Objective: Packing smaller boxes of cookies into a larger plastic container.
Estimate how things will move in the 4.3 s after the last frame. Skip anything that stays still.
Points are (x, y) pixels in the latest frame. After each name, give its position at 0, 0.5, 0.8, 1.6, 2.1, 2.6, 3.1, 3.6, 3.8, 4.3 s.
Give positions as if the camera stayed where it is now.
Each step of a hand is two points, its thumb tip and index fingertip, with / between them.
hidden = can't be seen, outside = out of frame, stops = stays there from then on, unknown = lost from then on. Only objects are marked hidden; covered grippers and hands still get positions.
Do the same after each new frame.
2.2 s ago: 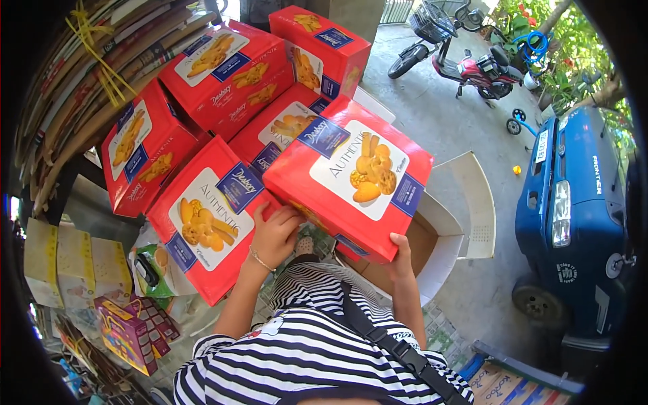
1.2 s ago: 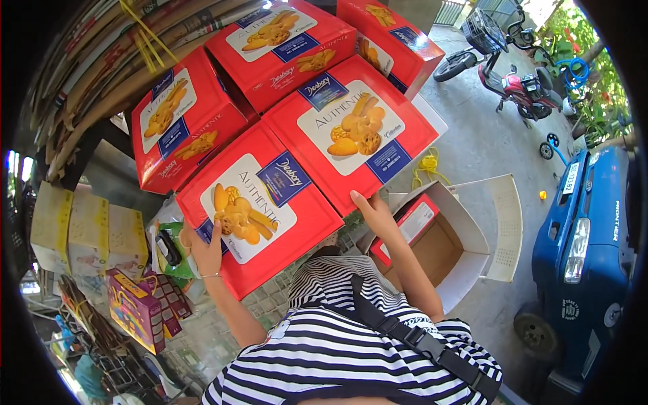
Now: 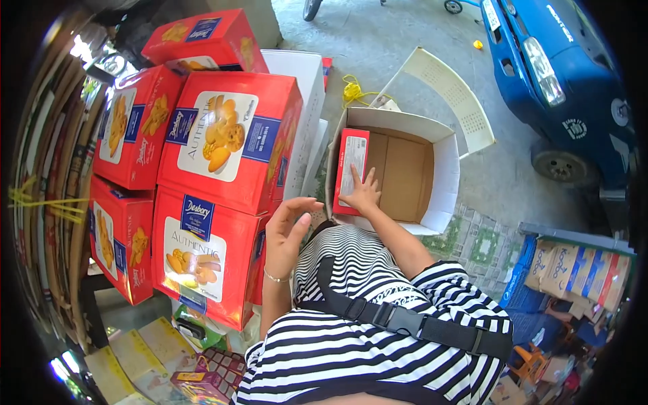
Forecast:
red cookie box: (352, 170) (356, 166) (363, 164) (387, 160) (406, 115) (303, 147) (208, 272) (195, 272) (193, 258) (201, 242)
left hand: (309, 216)/(312, 202) (310, 216)/(309, 205) (320, 216)/(317, 201) (326, 196)/(324, 183) (361, 202)/(330, 161) (285, 288)/(221, 238) (210, 343)/(200, 336) (169, 334)/(160, 324) (172, 318)/(170, 298) (158, 311)/(161, 295)
right hand: (340, 199)/(353, 166) (339, 188)/(359, 155) (345, 180)/(370, 150) (390, 162)/(420, 163) (464, 160)/(443, 138) (414, 173)/(379, 142) (324, 272)/(266, 207) (324, 307)/(253, 252) (314, 309)/(249, 265) (280, 250)/(254, 231)

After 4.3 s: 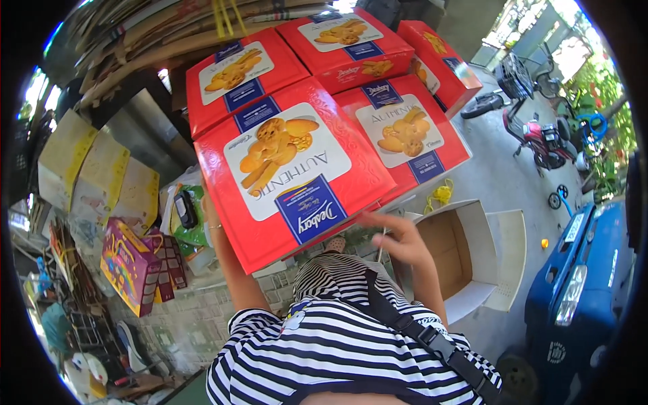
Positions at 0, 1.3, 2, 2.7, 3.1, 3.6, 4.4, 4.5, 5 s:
red cookie box: (405, 135) (411, 150) (425, 197) (449, 287) (478, 312) (452, 295) stops
red cookie box: (289, 170) (275, 166) (285, 171) stops
left hand: (197, 165)/(207, 159) (212, 200)/(212, 184) (351, 257)/(353, 243) (412, 286)/(399, 263) (405, 317)/(431, 298) (398, 314)/(411, 297) (396, 287)/(402, 267) (400, 284)/(405, 267) (242, 237)/(214, 223)
right hand: (375, 242)/(369, 212) (416, 193)/(432, 185) (428, 243)/(437, 229) (446, 317)/(453, 310) (461, 315)/(480, 323) (427, 298)/(451, 303) (429, 278)/(440, 270) (421, 265)/(425, 260) (368, 179)/(390, 157)

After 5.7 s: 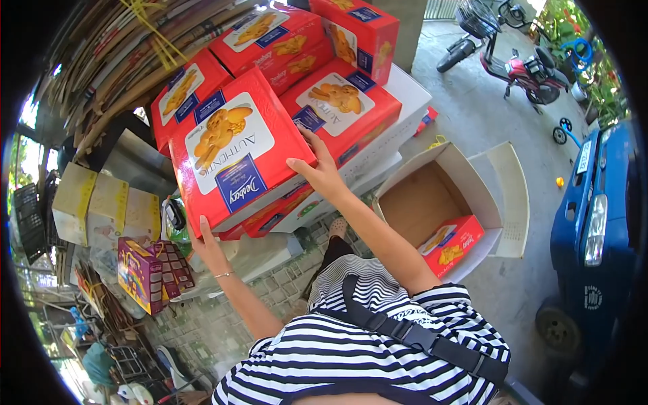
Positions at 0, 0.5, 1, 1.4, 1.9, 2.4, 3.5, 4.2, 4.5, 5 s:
red cookie box: (235, 150) (291, 161) (421, 216) (436, 233) (450, 235) (436, 229) (445, 228) stops
left hand: (201, 217)/(196, 211) (228, 239)/(217, 215) (388, 219)/(393, 197) (463, 201)/(459, 185) (452, 236)/(463, 205) (411, 250)/(419, 222) (385, 234)/(375, 231) (381, 244)/(376, 234) (365, 224)/(357, 213) (279, 194)/(299, 186)
right hand: (290, 162)/(300, 130) (357, 205)/(362, 173) (435, 263)/(417, 253) (432, 269)/(405, 260) (430, 260)/(420, 245) (419, 258)/(406, 247) (437, 278)/(439, 278) (441, 271)/(457, 279) (482, 258)/(495, 268) (408, 182)/(425, 165)

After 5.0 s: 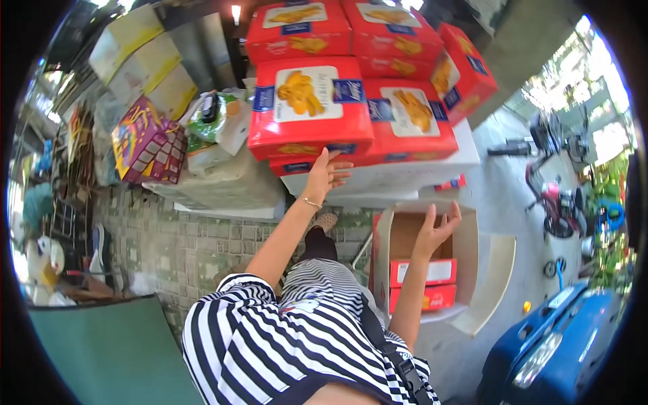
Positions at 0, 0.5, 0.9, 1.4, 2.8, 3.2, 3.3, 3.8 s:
red cookie box: (307, 106) (307, 106) (313, 110) (311, 115) (464, 245) (449, 303) (441, 300) (442, 258)
left hand: (324, 148)/(340, 155) (226, 154)/(234, 153) (260, 121)/(268, 120) (255, 131)/(254, 117) (478, 232)/(496, 232) (422, 335)/(447, 336) (404, 338)/(430, 342) (425, 301)/(442, 292)
right hand: (433, 207)/(453, 203) (368, 145)/(385, 128) (367, 135)/(373, 129) (369, 137)/(376, 124) (412, 264)/(408, 250) (395, 282)/(403, 262) (412, 297)/(420, 278) (390, 336)/(400, 322)

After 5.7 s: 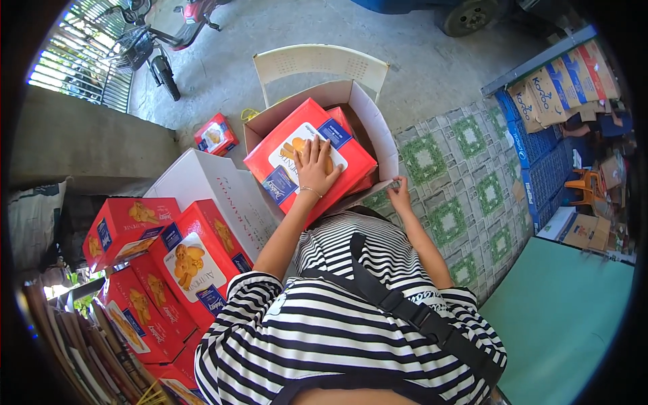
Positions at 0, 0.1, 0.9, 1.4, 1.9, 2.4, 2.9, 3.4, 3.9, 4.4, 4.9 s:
red cookie box: hidden hidden (310, 162) (311, 163) (315, 114) (311, 131) (360, 137) (374, 133) (370, 127) (375, 122) (375, 121)
open white cardboard carton: (322, 145) (322, 145) (323, 147) (312, 155) stops
right hand: (388, 189)/(395, 179) (388, 189)/(395, 179) (392, 171)/(399, 167) (343, 146)/(357, 145) (371, 126)/(359, 127) (371, 139)/(365, 121) (412, 163)/(412, 155) (404, 172)/(407, 162) (394, 167)/(403, 155) (392, 163)/(417, 150) (307, 289)/(300, 262)

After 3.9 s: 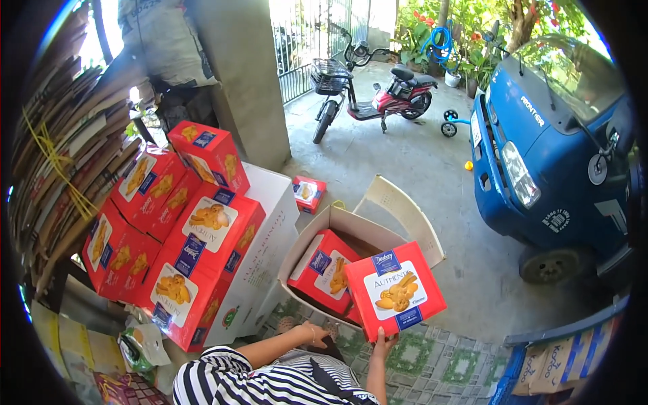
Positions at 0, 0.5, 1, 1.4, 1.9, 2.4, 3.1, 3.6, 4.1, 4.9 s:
red cookie box: (180, 296) (180, 296) (180, 296) (179, 293) (183, 293) (189, 303) (206, 314) (307, 320) (346, 307) (301, 250)
left hand: (327, 347)/(328, 334) (290, 336)/(294, 320) (208, 334)/(208, 322) (175, 321)/(163, 305) (170, 315)/(153, 299) (152, 315)/(148, 311) (169, 320)/(166, 299) (243, 338)/(247, 307) (284, 292)/(287, 253) (286, 255)/(300, 245)
right hand: (380, 329)/(395, 329) (382, 323)/(406, 331) (242, 321)/(260, 305) (211, 301)/(235, 288) (213, 303)/(231, 286) (223, 310)/(240, 290) (252, 327)/(255, 311) (351, 339)/(354, 322) (397, 321)/(423, 295) (286, 324)/(296, 267)

